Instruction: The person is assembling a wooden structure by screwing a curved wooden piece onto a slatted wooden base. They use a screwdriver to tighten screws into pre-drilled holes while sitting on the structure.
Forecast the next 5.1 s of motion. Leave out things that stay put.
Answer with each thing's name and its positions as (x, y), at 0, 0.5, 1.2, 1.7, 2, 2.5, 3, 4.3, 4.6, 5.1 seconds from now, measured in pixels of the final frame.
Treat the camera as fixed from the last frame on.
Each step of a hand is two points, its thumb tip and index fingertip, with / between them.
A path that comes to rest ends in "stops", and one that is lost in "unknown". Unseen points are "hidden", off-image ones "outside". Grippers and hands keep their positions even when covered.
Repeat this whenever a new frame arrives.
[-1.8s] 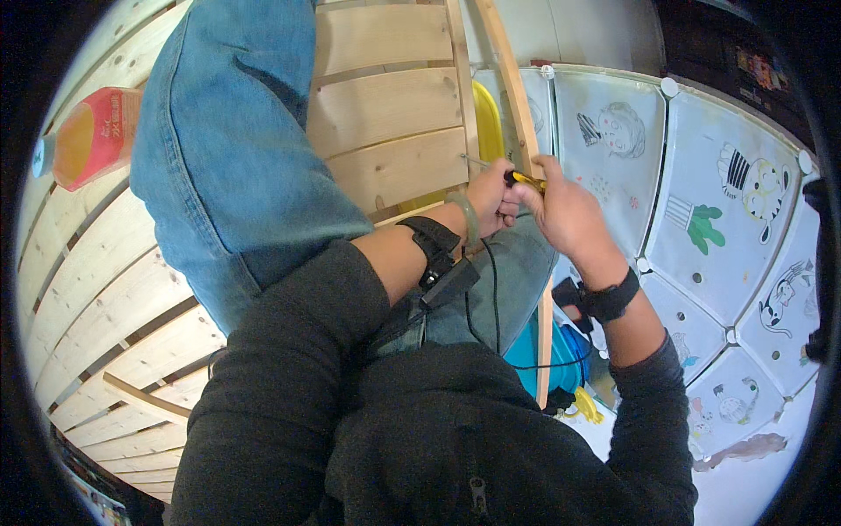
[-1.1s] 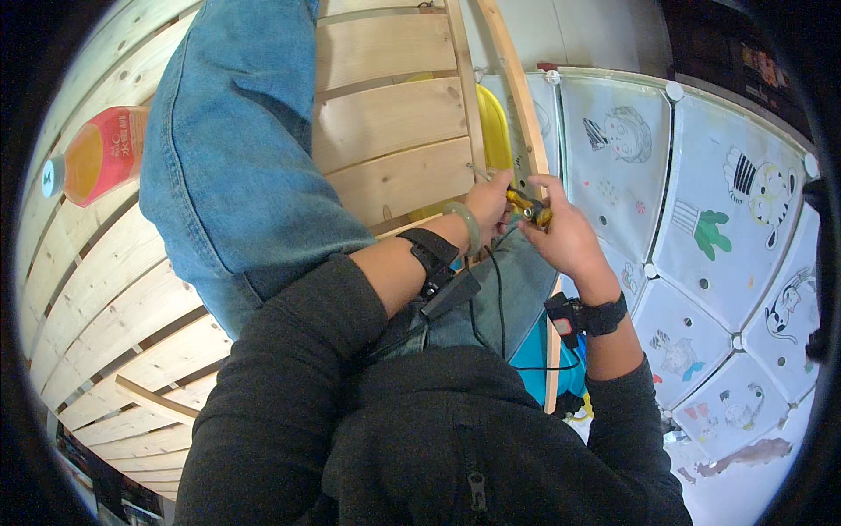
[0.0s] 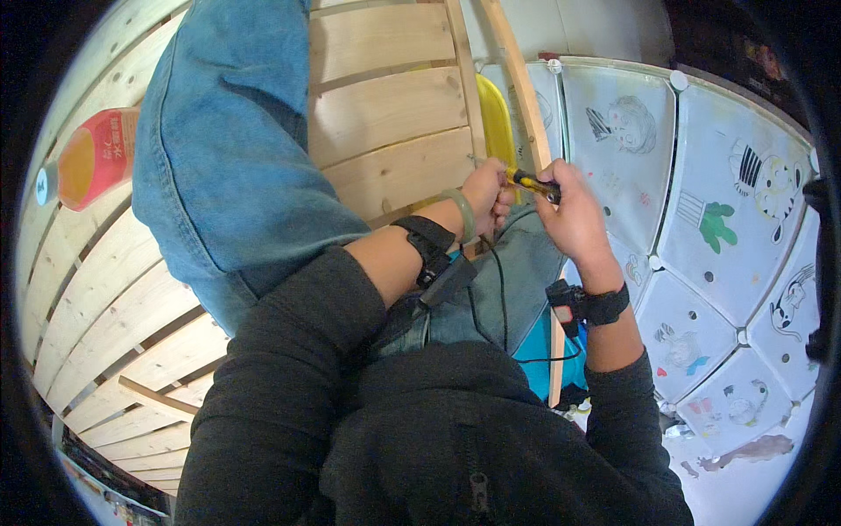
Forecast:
yellow and black screwdriver: (519, 176) (540, 188) (535, 188) (514, 171) (499, 122) (507, 115) (512, 105) (490, 96) (486, 94) (478, 91)
left hand: (506, 166)/(513, 188) (450, 161)/(459, 146) (437, 112)/(428, 129) (402, 136)/(407, 144) (431, 141)/(440, 155) (451, 146)/(445, 155) (454, 147)/(449, 155) (463, 152)/(456, 158) (458, 151)/(451, 156) (454, 146)/(448, 146)
right hand: (542, 194)/(545, 177) (560, 215)/(565, 200) (543, 212)/(552, 201) (549, 178)/(536, 179) (528, 126)/(522, 132) (532, 115)/(535, 116) (530, 101)/(531, 100) (507, 95)/(513, 91) (473, 95)/(481, 97) (492, 89)/(501, 95)

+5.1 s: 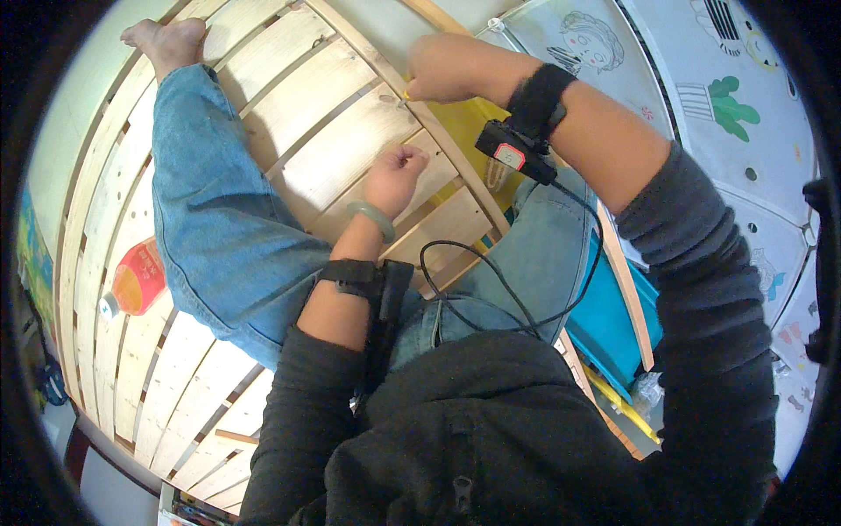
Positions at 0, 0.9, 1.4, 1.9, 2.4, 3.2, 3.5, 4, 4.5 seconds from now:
yellow and black screwdriver: (406, 96) (409, 85) (411, 85) (413, 85) (415, 86) (369, 68) (399, 65) (406, 78) hidden
left hand: (421, 152)/(420, 154) (410, 97)/(390, 85) (406, 95)/(394, 85) (412, 99)/(400, 84) (420, 97)/(406, 83) (394, 89)/(378, 72) (408, 89)/(397, 70) (409, 95)/(396, 82) (409, 99)/(402, 88)
right hand: (415, 88)/(431, 88) (413, 95)/(402, 78) (393, 91)/(385, 75) (413, 88)/(401, 71) (423, 96)/(423, 73) (402, 89)/(412, 60) (396, 77)/(415, 52) (423, 81)/(407, 67) (397, 93)/(393, 82)

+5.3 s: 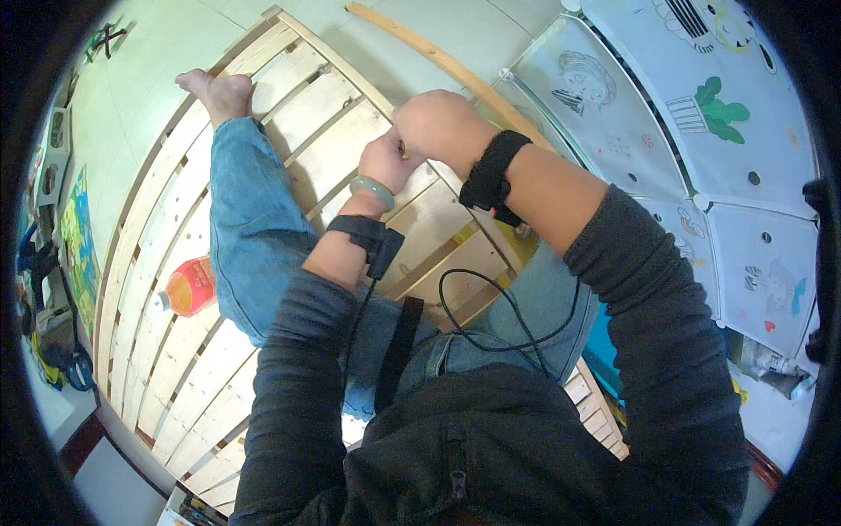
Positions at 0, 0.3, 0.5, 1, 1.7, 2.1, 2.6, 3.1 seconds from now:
yellow and black screwdriver: hidden hidden (414, 147) (415, 137) (417, 123) hidden hidden hidden
right hand: (412, 141)/(417, 135) (402, 149)/(398, 140) (415, 138)/(416, 129) (413, 124)/(416, 116) (412, 135)/(437, 114) (415, 140)/(418, 124) (408, 132)/(424, 127) (407, 130)/(417, 114)

